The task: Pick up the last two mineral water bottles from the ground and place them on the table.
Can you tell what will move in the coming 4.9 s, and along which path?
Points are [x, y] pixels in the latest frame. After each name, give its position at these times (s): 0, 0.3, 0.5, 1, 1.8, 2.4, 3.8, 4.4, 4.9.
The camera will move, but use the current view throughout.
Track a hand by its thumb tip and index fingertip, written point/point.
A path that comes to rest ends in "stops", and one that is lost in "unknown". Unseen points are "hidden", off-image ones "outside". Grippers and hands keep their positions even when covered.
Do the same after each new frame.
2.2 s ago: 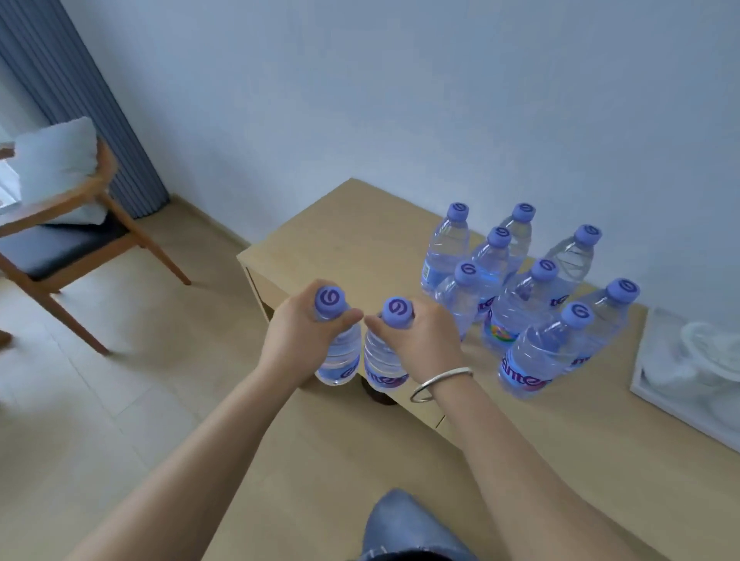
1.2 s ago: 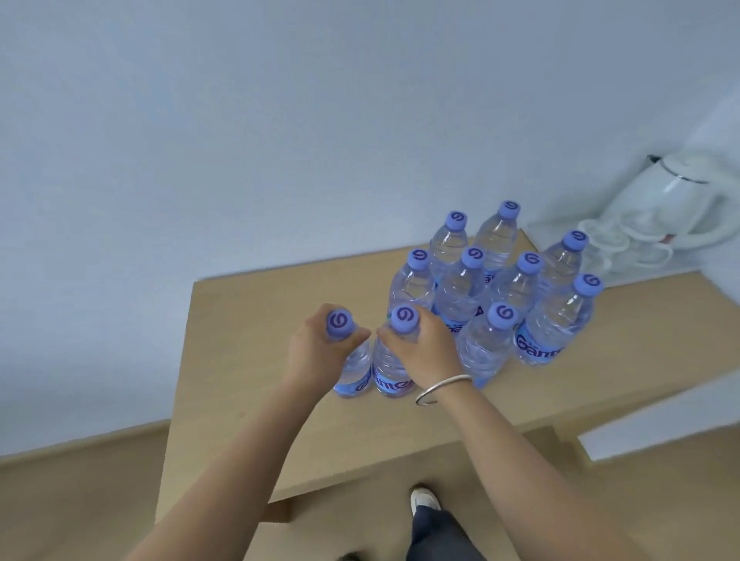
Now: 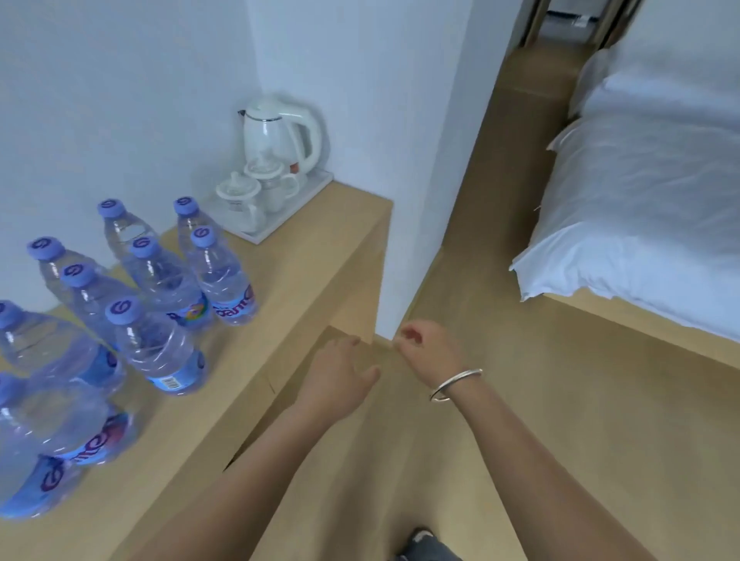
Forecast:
left hand: [377, 361]/[355, 330] [495, 286]/[475, 260] [524, 275]/[509, 253] [531, 211]/[524, 197] [544, 125]/[540, 118] [552, 87]/[547, 83] [561, 41]/[557, 42] [552, 25]/[548, 25] [548, 26]/[545, 27]
right hand: [395, 335]/[396, 332] [525, 308]/[523, 305] [577, 296]/[575, 296] [578, 229]/[578, 233] [574, 136]/[576, 139] [579, 95]/[579, 97] [577, 44]/[577, 47] [566, 30]/[567, 33] [560, 29]/[561, 31]

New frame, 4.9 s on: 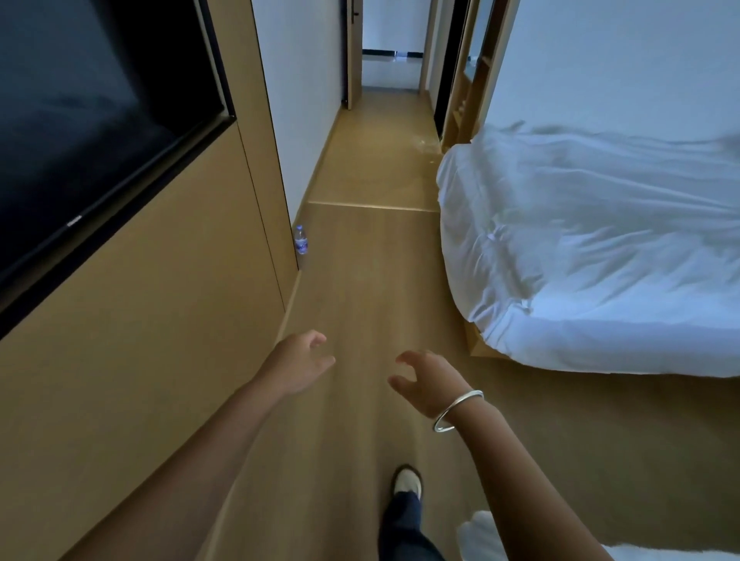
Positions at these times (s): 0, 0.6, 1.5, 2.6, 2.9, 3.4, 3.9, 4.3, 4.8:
clear water bottle with blue cap: hidden hidden hidden [283, 238] [283, 238] [283, 238] [284, 256] [289, 244] [303, 192]
clear water bottle with blue cap and colorful label: [301, 242] [301, 242] [301, 242] [301, 242] [301, 242] [301, 242] [301, 242] [305, 237] [305, 191]
left hand: [332, 354]/[324, 336] [370, 201]/[361, 198] [331, 143]/[332, 140] [309, 148]/[300, 155] [300, 169]/[293, 177] [295, 227]/[288, 234] [287, 251]/[281, 261] [290, 240]/[283, 246] [303, 190]/[295, 196]
right hand: [388, 376]/[394, 358] [399, 206]/[400, 202] [356, 136]/[358, 137] [321, 129]/[319, 134] [315, 149]/[313, 154] [310, 211]/[306, 211] [303, 237]/[293, 233] [304, 233]/[297, 232] [306, 184]/[296, 185]

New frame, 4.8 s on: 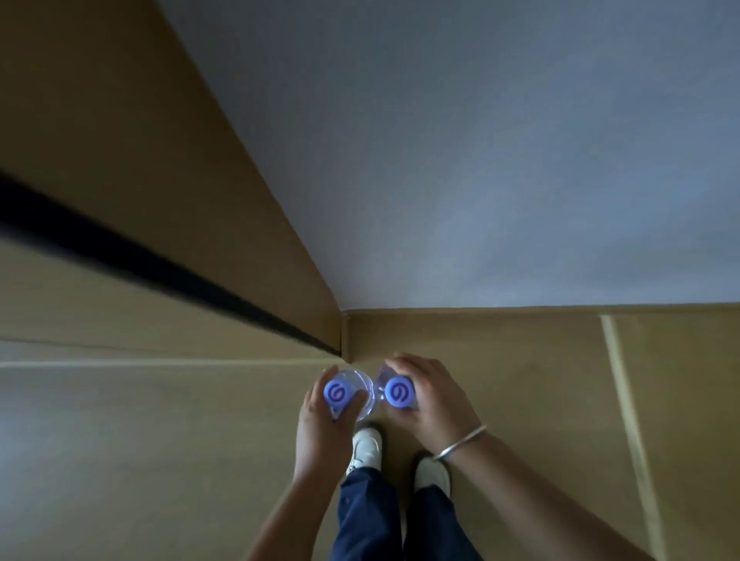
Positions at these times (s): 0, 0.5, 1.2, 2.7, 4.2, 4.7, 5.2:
clear water bottle with blue cap: [348, 393] outside hidden hidden hidden hidden hidden
clear water bottle with blue cap and colorful label: [395, 387] outside hidden hidden hidden hidden hidden
left hand: [360, 390]/[338, 364] outside unknown
right hand: [382, 402]/[384, 358] outside unknown

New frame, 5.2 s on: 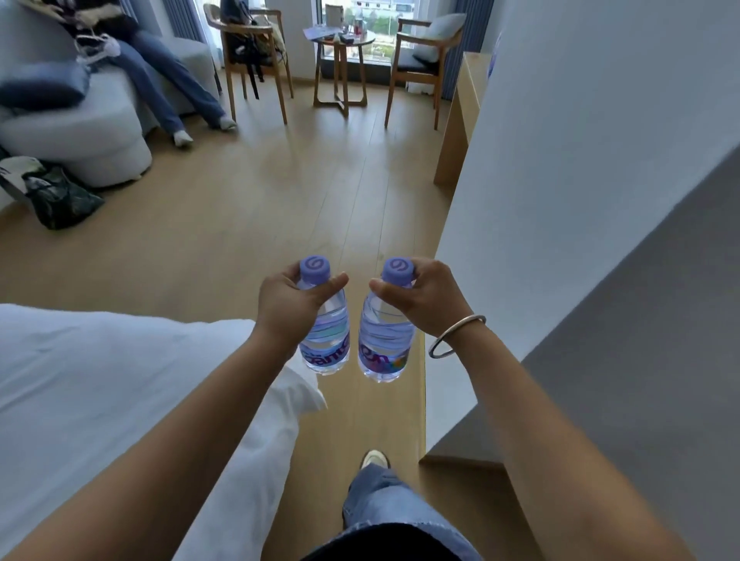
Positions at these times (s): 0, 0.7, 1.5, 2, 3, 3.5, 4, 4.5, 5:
clear water bottle with blue cap: [323, 318] [364, 173] [373, 85] [394, 51] [433, 20] [461, 20] [504, 13] [521, 27] [516, 33]
clear water bottle with blue cap and colorful label: [387, 323] [401, 205] [407, 121] [423, 88] [456, 52] [485, 35] [528, 16] [532, 47] [521, 59]
left hand: [345, 274]/[334, 267] [378, 147]/[372, 144] [387, 71]/[382, 68] [405, 43]/[401, 39] [446, 14]/[443, 12] [473, 13]/[470, 15] [516, 9]/[515, 6] [530, 21]/[530, 25] [525, 30]/[526, 31]
right hand: [370, 277]/[388, 288] [391, 151]/[402, 161] [401, 72]/[409, 82] [419, 47]/[425, 54] [456, 16]/[458, 23] [485, 3]/[487, 7] outside [539, 20]/[536, 11] [529, 33]/[528, 23]

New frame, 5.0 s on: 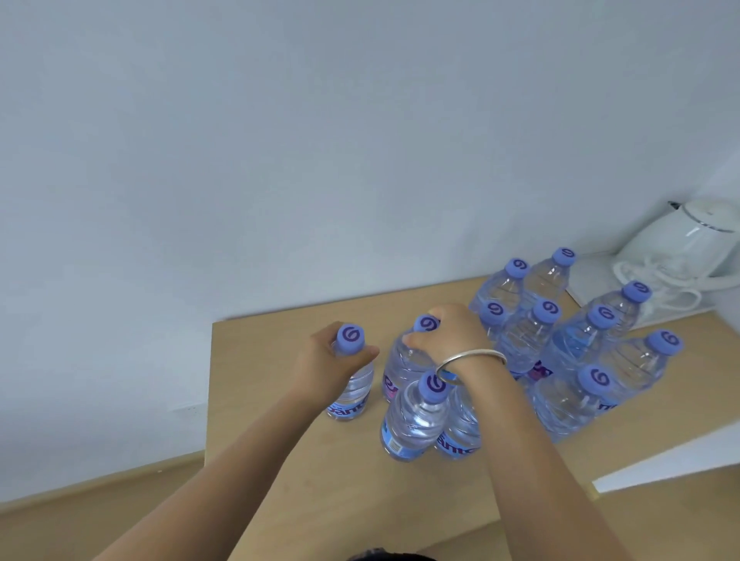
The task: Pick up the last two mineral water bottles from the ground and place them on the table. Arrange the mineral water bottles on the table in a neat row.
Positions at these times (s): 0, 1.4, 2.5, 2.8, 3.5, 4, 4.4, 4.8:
clear water bottle with blue cap: [349, 376] [315, 372] [213, 335] [218, 312] [224, 294] [217, 287] stops
left hand: [375, 347]/[363, 343] [326, 442]/[279, 374] [239, 403]/[220, 362] [245, 361]/[227, 334] [252, 338]/[222, 317] [320, 367]/[292, 333] [415, 373]/[408, 326] [419, 372]/[419, 327]
right hand: [409, 333]/[436, 331] [296, 345]/[323, 319] [196, 314]/[194, 294] [194, 294]/[192, 283] [203, 276]/[218, 262] [361, 204]/[370, 203] [406, 303]/[425, 283] [396, 336]/[418, 335]

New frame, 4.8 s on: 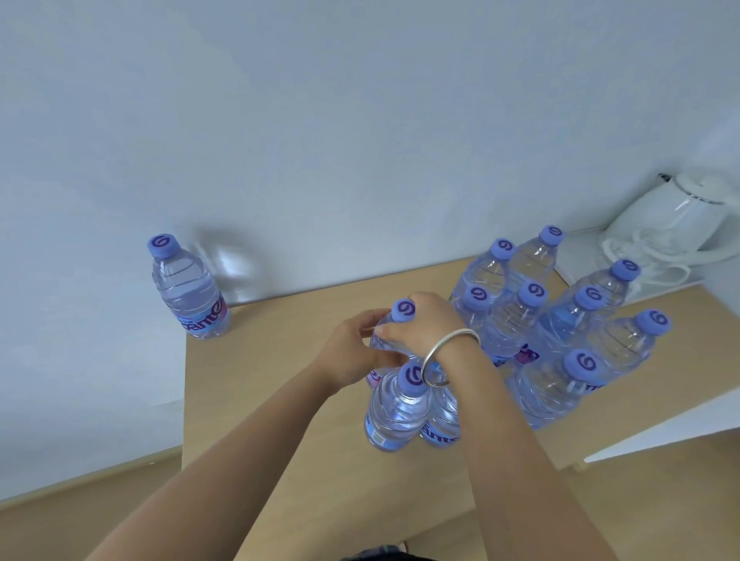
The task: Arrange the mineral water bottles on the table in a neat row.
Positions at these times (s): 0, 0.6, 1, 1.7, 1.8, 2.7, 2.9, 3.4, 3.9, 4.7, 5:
clear water bottle with blue cap: [397, 408] [397, 408] [397, 408] [397, 408] [397, 408] [397, 408] [397, 408] [397, 408] [400, 402] [323, 359] [309, 349]
clear water bottle with blue cap and colorful label: [392, 341] [343, 271] [253, 272] [136, 332] [139, 339] [183, 333] [178, 329] [178, 335] stops
left hand: [400, 362]/[400, 315] [314, 373]/[316, 286] [265, 410]/[259, 332] [158, 432]/[158, 376] [163, 428]/[161, 376] [212, 379]/[196, 342] [208, 375]/[196, 338] [217, 413]/[183, 377] [338, 453]/[326, 390] [294, 484]/[305, 426] [272, 496]/[289, 411]
right hand: [375, 326]/[398, 324] [344, 200]/[366, 217] [189, 157]/[243, 189] [20, 280]/[78, 246] [37, 282]/[74, 263] [145, 330]/[167, 311] [144, 326]/[167, 304] [186, 340]/[231, 298] [379, 396]/[403, 365] [227, 320]/[276, 281] [215, 291]/[237, 299]

